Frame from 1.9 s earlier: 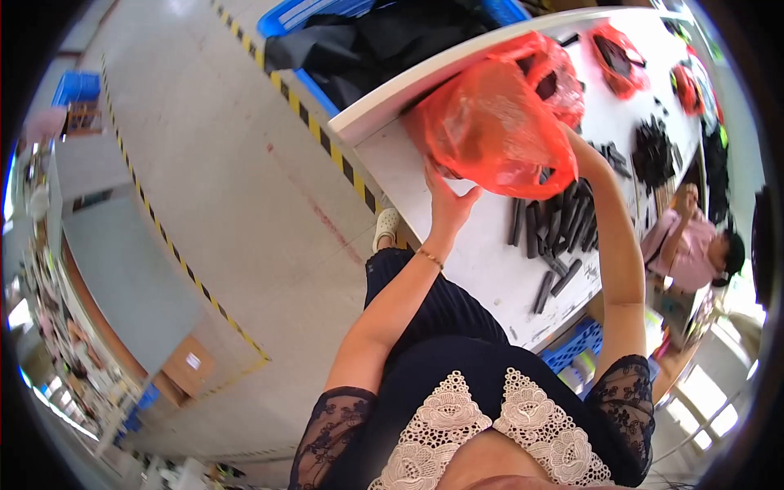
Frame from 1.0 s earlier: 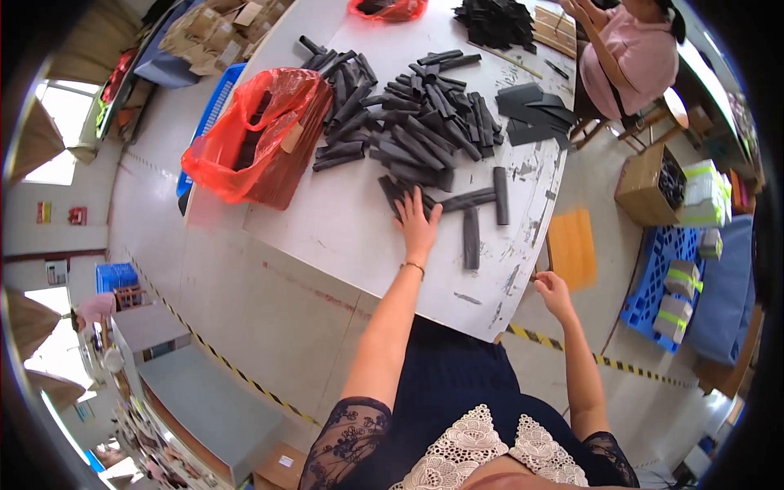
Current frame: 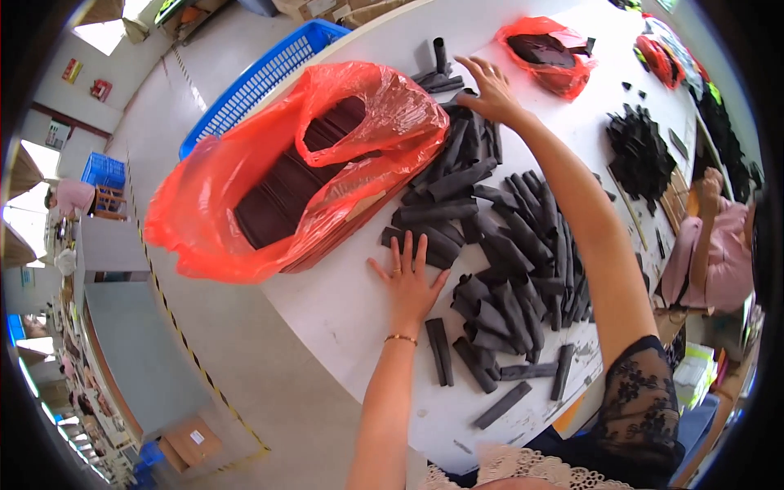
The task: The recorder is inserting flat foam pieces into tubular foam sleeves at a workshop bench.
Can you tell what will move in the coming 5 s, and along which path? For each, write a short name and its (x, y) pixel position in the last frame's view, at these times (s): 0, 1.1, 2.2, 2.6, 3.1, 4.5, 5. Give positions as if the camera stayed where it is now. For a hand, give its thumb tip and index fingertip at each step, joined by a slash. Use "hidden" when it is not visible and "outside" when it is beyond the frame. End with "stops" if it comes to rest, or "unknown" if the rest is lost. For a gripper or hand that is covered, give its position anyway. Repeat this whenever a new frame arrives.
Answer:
bunch of gray foam sleeves: (456, 165) (538, 350) (503, 335) (499, 344) stops
gray tubular foam sleeve: hidden hidden (498, 170) (498, 170) (581, 209) hidden hidden
gray tubular foam sleeve: hidden hidden hidden hidden hidden (542, 399) (576, 386)
flat black foam piece: hidden hidden hidden hidden hidden (594, 333) (607, 360)
left hand: (445, 272)/(420, 237) (533, 363)/(470, 308) (439, 292)/(427, 276) (394, 316)/(385, 300) (367, 359)/(369, 336) (540, 405)/(545, 394) (572, 395)/(582, 374)
right hand: (459, 99)/(456, 57) (527, 302)/(525, 280) (549, 256)/(536, 241) (498, 152)/(487, 126) (576, 207)/(575, 194) (588, 346)/(588, 338) (610, 359)/(611, 351)

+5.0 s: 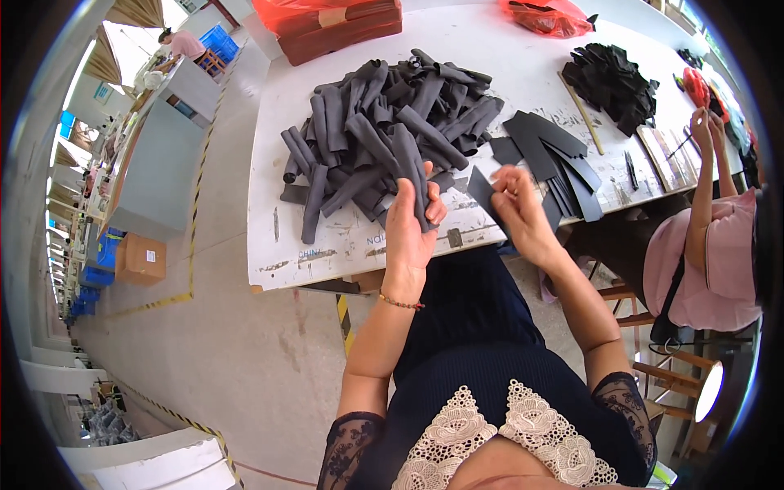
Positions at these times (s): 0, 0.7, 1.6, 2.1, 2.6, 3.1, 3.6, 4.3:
gray tubular foam sleeve: (413, 175) (419, 173) (437, 172) (443, 175) (420, 191) (412, 197) (432, 207) (433, 212)
flat black foam piece: (488, 198) (497, 211) (502, 194) (500, 192) (491, 225) (479, 222) (492, 216) hidden
left hand: (399, 178)/(429, 169) (411, 171)/(426, 165) (426, 168)/(438, 169) (451, 176)/(444, 165) (474, 193)/(484, 177) (459, 190)/(479, 184) (432, 186)/(441, 168) (436, 194)/(448, 175)
right hand: (493, 200)/(493, 182) (503, 227)/(494, 197) (522, 207)/(507, 186) (522, 215)/(510, 185) (484, 241)/(493, 208) (484, 241)/(485, 217) (493, 232)/(495, 220) (498, 225)/(497, 217)

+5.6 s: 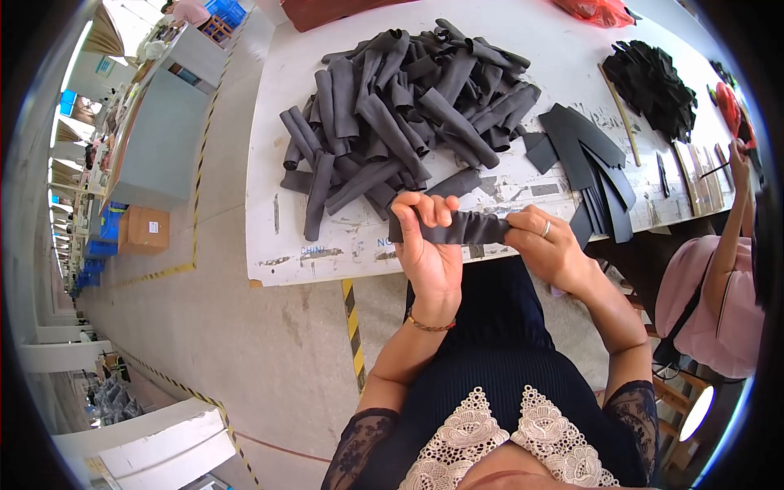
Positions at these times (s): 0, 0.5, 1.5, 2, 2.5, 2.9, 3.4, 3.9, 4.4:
gray tubular foam sleeve: (450, 227) (439, 218) (477, 235) stops
gray tubular foam sleeve: (317, 196) (317, 196) (317, 196) (290, 194) (365, 182) (404, 185) (424, 188) (438, 193) (506, 150)
flat black foam piece: hidden hidden hidden (558, 135) (538, 166) (505, 215) (507, 210) (511, 201) (557, 210)
left hand: (396, 211)/(416, 193) (375, 208)/(401, 199) (301, 203)/(288, 200) (285, 187)/(298, 180) (346, 169)/(388, 147) (406, 176)/(420, 164) (438, 184)/(444, 163) (464, 200)/(451, 159) (562, 180)/(572, 168)
right hand: (516, 245)/(512, 236) (486, 233)/(489, 222) (542, 196)/(550, 189) (563, 157)/(563, 153) (553, 179)/(559, 143) (506, 243)/(519, 217) (530, 223)/(519, 201) (538, 227)/(525, 195) (552, 232)/(575, 203)

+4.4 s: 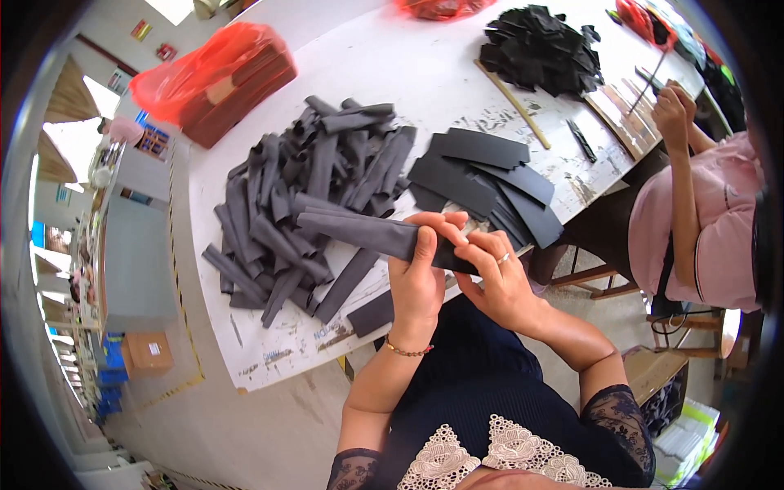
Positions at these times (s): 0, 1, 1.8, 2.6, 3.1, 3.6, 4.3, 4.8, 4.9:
gray tubular foam sleeve: (365, 233) (434, 191) (410, 216) (384, 249) (385, 239) (368, 263) (377, 255) (380, 259) (383, 260)
flat black foam piece: (451, 255) (487, 232) (476, 231) hidden hidden hidden hidden hidden hidden
left hand: (429, 235)/(443, 213) (452, 186)/(473, 186) (449, 206)/(468, 197) (363, 239)/(379, 213) (330, 242)/(356, 202) (323, 270)/(329, 254) (325, 263)/(330, 248) (336, 263)/(345, 250) (335, 266)/(344, 253)
right hand: (459, 275)/(462, 244) (499, 263)/(509, 241) (479, 246)/(481, 239) (458, 252)/(461, 247) (457, 246)/(454, 242) (437, 265)/(439, 226) (428, 253)/(429, 241) (430, 238)/(432, 228) (434, 236)/(436, 237)

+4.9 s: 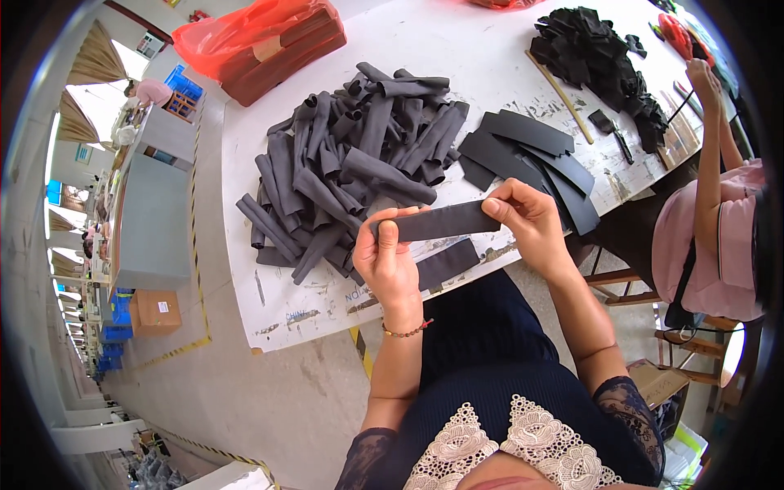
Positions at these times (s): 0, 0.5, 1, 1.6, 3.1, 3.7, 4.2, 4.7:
gray tubular foam sleeve: (436, 222) (428, 223) (422, 210) (440, 226) (427, 218) (437, 263) (437, 269) (437, 270)
gray tubular foam sleeve: (379, 250) (379, 250) (379, 250) (379, 250) (379, 250) (379, 250) (379, 250) (396, 230)
left hand: (386, 223)/(396, 211) (373, 217)/(377, 198) (393, 217)/(409, 205) (414, 225)/(416, 213) (353, 205)/(359, 193) (418, 307)/(396, 269) (418, 288)/(416, 265) (387, 246)/(378, 228)
right hand: (486, 205)/(486, 208) (476, 222)/(479, 223) (489, 229)/(476, 219) (479, 239)/(470, 236) (483, 204)/(482, 205) (463, 232)/(459, 225) (470, 280)/(453, 238) (494, 166)/(501, 148)

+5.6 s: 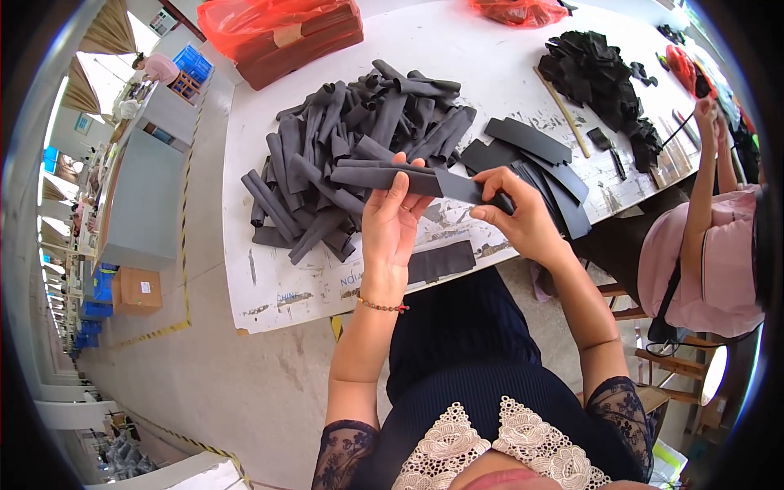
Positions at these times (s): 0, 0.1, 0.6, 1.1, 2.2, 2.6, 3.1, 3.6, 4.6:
gray tubular foam sleeve: (387, 179) (389, 177) (405, 167) (396, 175) (357, 204) (357, 208) (364, 227) (359, 231) (365, 209)
flat black foam piece: (472, 191) (478, 188) (476, 194) (466, 186) (450, 220) (450, 219) (470, 214) hidden hidden
left hand: (398, 175)/(402, 159) (394, 174)/(401, 160) (405, 167)/(416, 160) (437, 187)/(408, 160) (423, 191)/(441, 176) (426, 192)/(445, 175) (392, 193)/(414, 173) (399, 197)/(418, 179) (357, 208)/(358, 192)
right hand: (473, 214)/(491, 198) (479, 215)/(502, 200) (494, 208)/(484, 184) (479, 205)/(470, 176) (464, 244)/(465, 229) (463, 242)/(464, 228) (474, 227)/(476, 223) (471, 226)/(471, 221) (455, 218)/(458, 199)

